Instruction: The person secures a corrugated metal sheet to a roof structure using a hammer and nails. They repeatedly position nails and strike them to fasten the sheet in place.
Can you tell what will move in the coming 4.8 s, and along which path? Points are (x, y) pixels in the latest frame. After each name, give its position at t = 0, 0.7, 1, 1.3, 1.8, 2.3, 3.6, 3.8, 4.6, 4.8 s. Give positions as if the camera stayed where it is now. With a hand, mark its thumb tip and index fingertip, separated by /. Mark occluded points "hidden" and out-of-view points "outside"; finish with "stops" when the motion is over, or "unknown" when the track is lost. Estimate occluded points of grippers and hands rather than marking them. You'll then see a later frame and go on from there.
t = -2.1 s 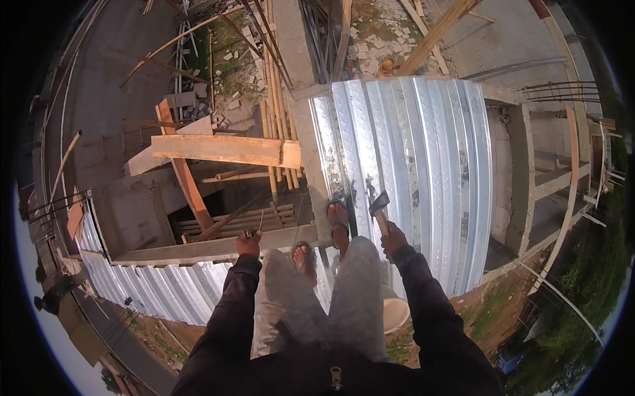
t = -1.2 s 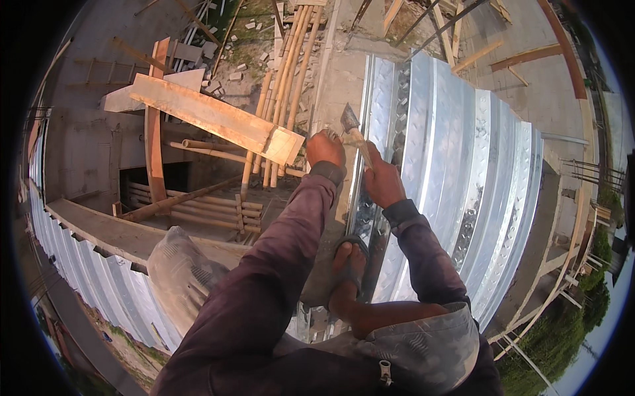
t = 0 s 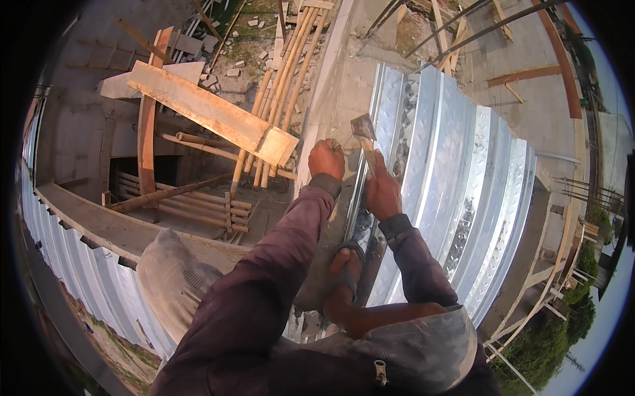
wooden-handled hatchet hammer: (368, 148) (361, 147) (370, 146) (364, 147) (375, 137) (409, 159) (446, 89) (433, 78) (429, 84) (434, 78)
bunch of steel nails: (334, 147) (335, 148) (333, 148) (333, 147) (332, 146) (329, 141) (378, 69) (378, 69) (379, 74) (372, 74)
left hand: (341, 148)/(332, 146) (340, 151)/(334, 150) (337, 151)/(332, 149) (338, 150)/(332, 148) (336, 151)/(330, 148) (336, 144)/(329, 143) (381, 69)/(382, 65) (381, 71)/(383, 66) (382, 77)/(386, 71) (376, 76)/(380, 70)
right hand: (370, 176)/(378, 150) (367, 177)/(373, 150) (371, 177)/(381, 151) (370, 179)/(376, 153) (376, 166)/(388, 139) (398, 189)/(417, 167) (431, 110)/(444, 99) (418, 101)/(431, 91) (413, 105)/(422, 101) (419, 99)/(428, 96)

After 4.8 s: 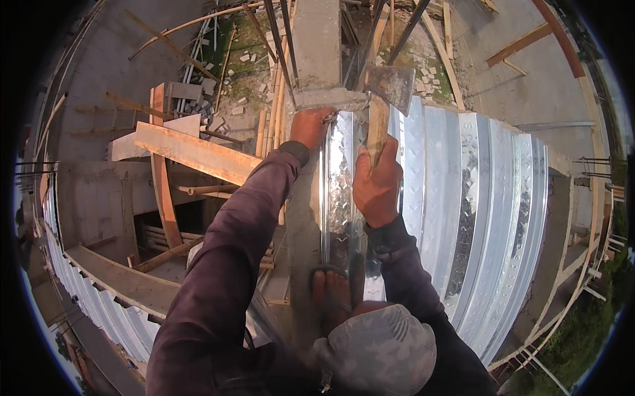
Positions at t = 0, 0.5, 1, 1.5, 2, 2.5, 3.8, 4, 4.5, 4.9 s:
wooden-handled hatchet hammer: (379, 117) (488, 154) (576, 218) hidden hidden hidden (372, 134) hidden (436, 57) (390, 139)
bunch of steel nails: (327, 119) (302, 134) (139, 247) (137, 256) (139, 258) (139, 261) (169, 243) (168, 253) (169, 250) (174, 240)
left hand: (333, 120)/(335, 112) (302, 134)/(312, 117) (144, 232)/(151, 223) (134, 242)/(144, 234) (137, 242)/(143, 238) (137, 244)/(142, 241) (155, 227)/(162, 224) (155, 240)/(161, 239) (156, 236)/(162, 236) (161, 224)/(169, 226)
right hand: (365, 151)/(377, 142) (427, 141)/(450, 130) (519, 143)/(543, 136) unknown

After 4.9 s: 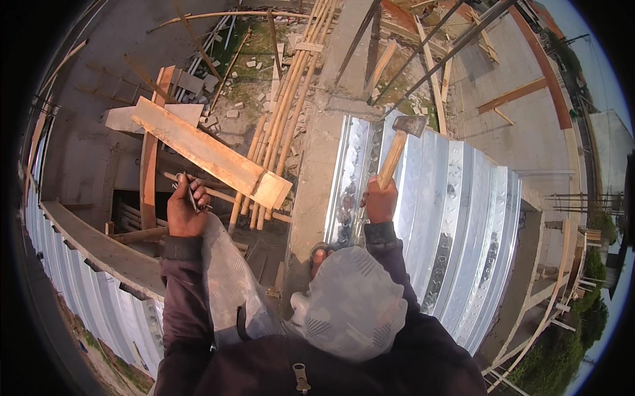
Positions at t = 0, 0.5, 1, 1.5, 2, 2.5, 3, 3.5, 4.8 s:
wooden-handled hatchet hammer: (397, 147) (452, 196) (440, 172) (436, 172) (443, 165) (438, 168) (435, 173) (432, 171) (464, 157)
bunch of steel nails: (190, 195) (290, 16) (332, 24) (327, 22) (329, 21) (321, 8) (278, 95) (435, 128) (440, 142)
left hand: (182, 176)/(190, 179) outside/(302, 8) (341, 1)/(345, 13) (339, 3)/(337, 18) (334, 12)/(333, 24) (326, 5)/(322, 18) (287, 92)/(280, 100) (443, 137)/(438, 136) (444, 151)/(442, 147)
right hand: (370, 180)/(372, 180) (442, 206)/(443, 211) (432, 182)/(436, 185) (430, 182)/(435, 186) (442, 176)/(444, 181) (441, 181)/(442, 186) (435, 182)/(437, 187) (429, 180)/(432, 186) (458, 165)/(461, 168)

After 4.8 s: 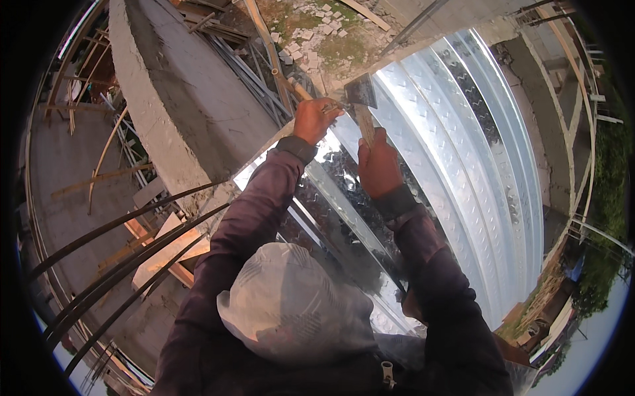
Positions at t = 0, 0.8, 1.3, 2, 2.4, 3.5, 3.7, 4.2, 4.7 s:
wooden-handled hatchet hammer: (363, 117) (372, 102) (443, 69) (421, 96) (555, 94) (358, 126) (417, 45) (421, 48) (394, 63)
bunch of steel nails: (326, 109) (327, 111) (240, 115) (244, 220) (206, 232) (248, 226) (240, 216) (253, 164) (274, 140)
left hand: (341, 114)/(335, 109) (338, 116)/(332, 111) (265, 106)/(265, 104) (257, 216)/(259, 220) (216, 221)/(220, 220) (260, 233)/(268, 227) (249, 219)/(259, 214) (269, 162)/(272, 163) (290, 137)/(288, 132)
right hand: (364, 141)/(373, 136) (370, 127)/(383, 123) (409, 106)/(420, 100) (415, 115)/(421, 106) (480, 58)/(483, 58) (386, 133)/(393, 126) (407, 95)/(413, 86) (395, 99)/(405, 96) (376, 107)/(388, 105)

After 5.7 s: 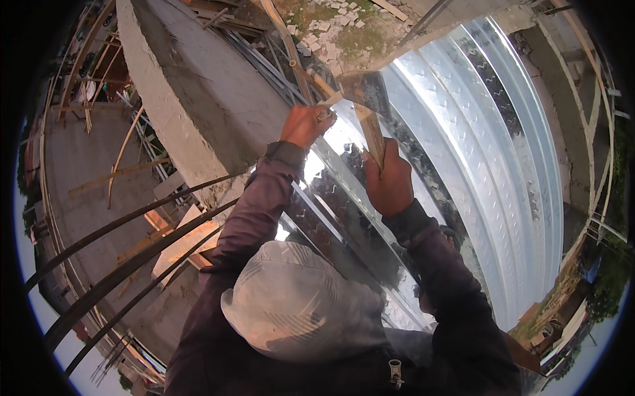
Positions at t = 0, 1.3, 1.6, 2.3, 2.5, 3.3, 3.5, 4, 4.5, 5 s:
wooden-handled hatchet hammer: (368, 121) (369, 122) (376, 132) (372, 131) (364, 131) (363, 126) (386, 131) (378, 111) (455, 98) (556, 151)
bunch of steel nails: (323, 115) (328, 108) (337, 131) (342, 123) (342, 122) (341, 122) (344, 123) (336, 131) (292, 192) (299, 186)
left hand: (333, 120)/(329, 116) (336, 116)/(340, 117) (347, 125)/(350, 121) (344, 122)/(343, 119) (343, 123)/(341, 119) (345, 122)/(342, 116) (346, 124)/(344, 119) (336, 127)/(333, 120) (303, 187)/(310, 184) (311, 181)/(319, 185)
right hand: (367, 158)/(378, 148) (374, 159)/(382, 149) (376, 164)/(384, 155) (378, 162)/(385, 152) (376, 161)/(384, 154) (377, 159)/(385, 147) (378, 158)/(390, 144) (379, 149)/(389, 138) (393, 137)/(403, 129) (417, 130)/(430, 115)

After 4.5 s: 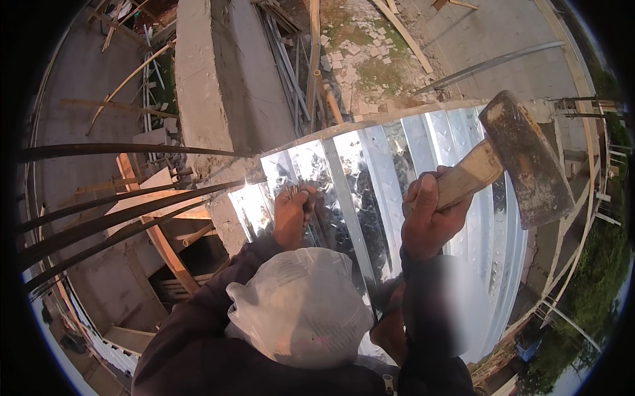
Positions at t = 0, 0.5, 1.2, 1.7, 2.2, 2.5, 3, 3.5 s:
wooden-handled hatchet hammer: (481, 168) (547, 231) (411, 144) (465, 135) (445, 132) (391, 165) (377, 165) (381, 162)
bunch of steel nails: (294, 192) (304, 189) (307, 188) (304, 184) (303, 185) (312, 182) (309, 184) (304, 186)
left hand: (306, 191)/(313, 191) (318, 189)/(322, 195) (317, 187)/(322, 194) (315, 185)/(319, 192) (314, 187)/(319, 194) (321, 187)/(328, 190) (316, 190)/(326, 190) (321, 193)/(327, 190)
right hand: (421, 180)/(428, 176) (455, 184)/(464, 175) (387, 175)/(390, 175) (429, 162)/(429, 162) (415, 170)/(419, 169) (410, 184)/(417, 181) (380, 190)/(389, 192) (379, 197)/(387, 198)

